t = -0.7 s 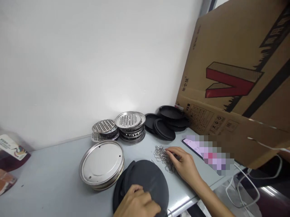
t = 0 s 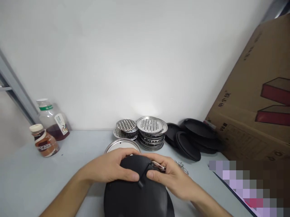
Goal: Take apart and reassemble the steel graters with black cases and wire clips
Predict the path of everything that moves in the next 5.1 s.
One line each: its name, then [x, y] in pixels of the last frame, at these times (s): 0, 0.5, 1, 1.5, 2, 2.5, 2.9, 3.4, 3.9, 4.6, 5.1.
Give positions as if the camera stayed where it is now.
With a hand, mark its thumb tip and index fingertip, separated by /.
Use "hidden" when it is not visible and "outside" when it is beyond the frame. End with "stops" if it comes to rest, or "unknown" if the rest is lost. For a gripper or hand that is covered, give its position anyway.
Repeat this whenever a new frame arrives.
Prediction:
black round case: [135, 192] [128, 207] [131, 206] [139, 199] [146, 205] [188, 142] [205, 123] [204, 127] stops
black round case: [170, 206] [170, 206] [170, 206] [170, 206] [170, 206] [170, 206] [170, 206] [162, 184] [188, 209] [132, 197] [122, 216]
wire clip with ring: [158, 166] [149, 175] [147, 168] [147, 162] [148, 165] [192, 174] hidden hidden hidden hidden hidden
wire clip with ring: hidden hidden hidden hidden hidden hidden hidden hidden hidden [152, 173] [155, 199]
left hand: [141, 175]/[145, 162] [141, 177]/[146, 168] [142, 173]/[144, 173] [145, 166]/[146, 165] [153, 179]/[150, 178] [192, 143]/[195, 143] [208, 131]/[206, 127] [183, 206]/[180, 201] [172, 214]/[178, 208] [137, 176]/[144, 163] [134, 200]/[147, 187]
right hand: [149, 170]/[140, 153] [155, 178]/[145, 172] [155, 176]/[148, 167] [155, 168]/[146, 155] [156, 163]/[145, 158] [194, 172]/[187, 173] [192, 174]/[187, 172] [194, 175]/[188, 174] [199, 172]/[185, 166] [151, 176]/[143, 169] [152, 200]/[144, 197]

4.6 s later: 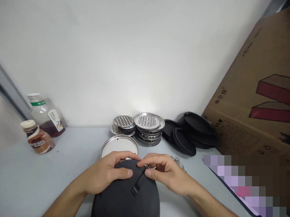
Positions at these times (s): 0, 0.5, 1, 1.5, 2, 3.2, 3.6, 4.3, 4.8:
black round case: [127, 193] [117, 212] outside outside [121, 207] hidden [195, 159] [186, 134] [184, 132]
wire clip with ring: [149, 168] [151, 192] [151, 195] [150, 174] [144, 166] [197, 145] [195, 175] hidden hidden
left hand: [134, 171]/[140, 158] [130, 194]/[143, 182] [132, 198]/[147, 188] [126, 177]/[134, 165] [129, 172]/[135, 162] unknown
right hand: [147, 170]/[139, 164] [148, 194]/[140, 191] [148, 183]/[141, 185] [154, 169]/[146, 170] [152, 172]/[143, 167] [204, 147]/[195, 150] [199, 173]/[193, 181] [189, 170]/[187, 160] [181, 147]/[186, 145]

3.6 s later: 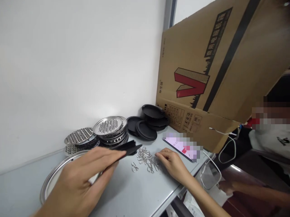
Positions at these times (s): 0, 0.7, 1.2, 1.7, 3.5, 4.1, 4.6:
black round case: [123, 151] [141, 126] [141, 125] [138, 125] stops
stack of black lids: [144, 130] [144, 130] [141, 134] [138, 135] stops
stack of solid steel plates: [59, 176] [59, 176] [59, 176] [59, 176] [59, 176] [56, 190] [49, 194]
left hand: [115, 169]/[122, 156] [147, 133]/[146, 128] [143, 134]/[137, 120] [132, 136]/[134, 117] unknown
right hand: [157, 154]/[156, 162] [150, 155]/[149, 148] [144, 138]/[147, 135] [140, 138]/[140, 127] [80, 147]/[86, 139] unknown

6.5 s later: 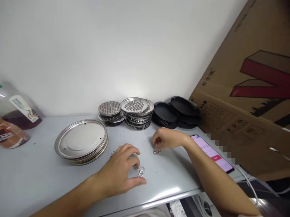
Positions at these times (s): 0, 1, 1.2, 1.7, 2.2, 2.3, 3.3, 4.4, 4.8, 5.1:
wire clip: [157, 151] [164, 151] [164, 151] hidden hidden hidden hidden hidden hidden hidden
wire clip: [141, 172] [131, 146] [130, 151] [131, 145] [131, 144] [131, 143] [129, 142] [130, 140] [131, 141] [131, 143]
left hand: [143, 181]/[138, 169] [133, 143]/[133, 148] [132, 144]/[134, 148] [131, 143]/[130, 145] [130, 143]/[132, 144] [130, 143]/[133, 144] [130, 145]/[133, 142] [128, 144]/[130, 142] [129, 146]/[129, 143] [130, 148]/[134, 141]
right hand: [157, 150]/[155, 149] [125, 166]/[123, 142] [127, 157]/[123, 144] [130, 142]/[128, 142] [135, 144]/[129, 139] [135, 145]/[129, 137] [132, 143]/[128, 141] [137, 142]/[130, 137] [140, 146]/[133, 139] [141, 147]/[135, 138]

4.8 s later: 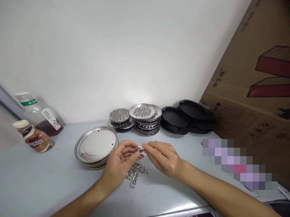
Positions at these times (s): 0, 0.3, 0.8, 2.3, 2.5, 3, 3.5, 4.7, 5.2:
small metal ring: hidden hidden [140, 150] [154, 162] stops
wire clip: hidden hidden hidden [144, 173] [147, 174] [140, 152] [140, 148] [140, 148] [138, 147]
left hand: [139, 152]/[139, 149] [141, 155]/[144, 148] [141, 153]/[144, 148] [143, 177]/[146, 173] [145, 174]/[148, 174] [141, 150]/[141, 149] [138, 151]/[138, 147] [138, 156]/[144, 153] [137, 156]/[144, 151]
right hand: [150, 152]/[143, 145] [151, 154]/[145, 145] [151, 154]/[144, 144] [154, 158]/[150, 158] [147, 157]/[145, 160] [142, 152]/[142, 153] [147, 151]/[145, 151] [148, 152]/[140, 144] [146, 150]/[139, 145]

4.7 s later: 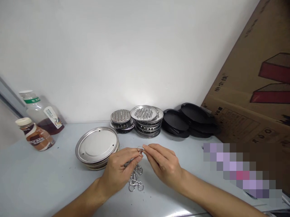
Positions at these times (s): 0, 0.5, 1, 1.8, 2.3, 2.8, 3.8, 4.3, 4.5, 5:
wire clip: [141, 150] [140, 149] [141, 147] [172, 158] [171, 164] stops
wire clip: hidden hidden hidden hidden [137, 184] [143, 151] [144, 150] [144, 154] [143, 151] [141, 149]
left hand: [139, 157]/[146, 155] [138, 158]/[145, 153] [138, 155]/[145, 153] [154, 166]/[157, 169] [138, 199]/[143, 187] [143, 152]/[143, 156] [142, 152]/[143, 150] [142, 152]/[142, 155] [141, 151]/[140, 153] [140, 152]/[138, 150]
right hand: [149, 154]/[142, 146] [148, 152]/[141, 146] [145, 148]/[141, 148] [172, 158]/[172, 157] [165, 162]/[166, 160] [148, 144]/[140, 150] [147, 145]/[143, 143] [144, 151]/[140, 148] [143, 156]/[139, 149] [147, 151]/[138, 147]

